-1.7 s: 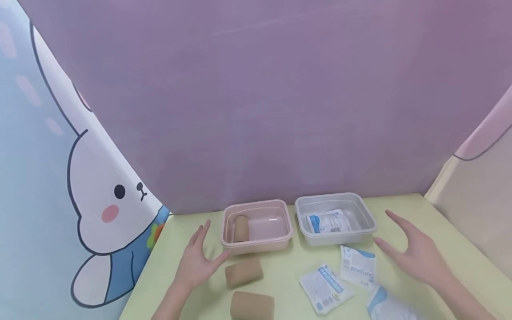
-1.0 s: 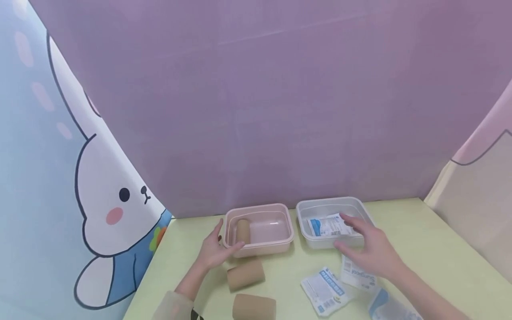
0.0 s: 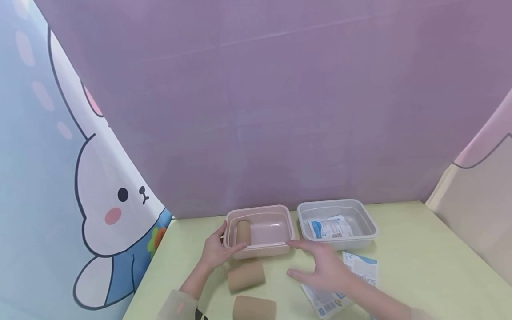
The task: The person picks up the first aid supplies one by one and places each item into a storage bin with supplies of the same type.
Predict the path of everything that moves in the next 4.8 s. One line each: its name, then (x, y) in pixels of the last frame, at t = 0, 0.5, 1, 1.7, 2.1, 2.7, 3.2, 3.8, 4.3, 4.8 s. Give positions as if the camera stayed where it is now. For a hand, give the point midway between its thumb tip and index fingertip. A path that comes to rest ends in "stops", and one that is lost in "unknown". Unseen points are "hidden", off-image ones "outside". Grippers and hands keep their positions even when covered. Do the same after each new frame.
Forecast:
tan bandage roll: (254, 309) (254, 309) (254, 309) (255, 308) (255, 309) (283, 300) (305, 275) (297, 242) (277, 227) (269, 222)

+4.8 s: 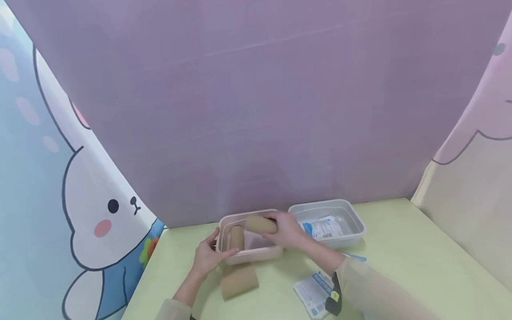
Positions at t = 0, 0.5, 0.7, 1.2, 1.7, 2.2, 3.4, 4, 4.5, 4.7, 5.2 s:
tan bandage roll: (261, 225) (258, 225) (257, 224) (255, 229) (251, 233) (253, 235) (258, 235) stops
right hand: (261, 226) (257, 226) (256, 226) (254, 232) (249, 234) (251, 233) (249, 242) (246, 269) (242, 275) (241, 277) (239, 283)

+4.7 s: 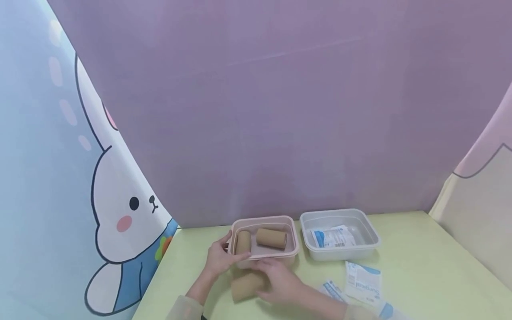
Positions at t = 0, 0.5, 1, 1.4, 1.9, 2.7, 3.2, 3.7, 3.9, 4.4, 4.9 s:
tan bandage roll: (249, 285) (249, 286) (258, 292) (278, 289) (299, 265) (294, 241) (283, 234) (275, 231) (273, 231) (268, 233) (267, 238)
right hand: (252, 279) (250, 286) (259, 292) (278, 288) (298, 267) (295, 242) (283, 233) (274, 230) (272, 230) (267, 234) (268, 239)

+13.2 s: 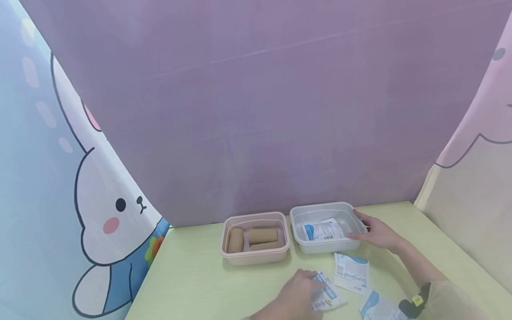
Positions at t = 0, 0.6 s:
white gauze packet with blue stripe: (324, 292) (308, 279)
left hand: (324, 302) (306, 284)

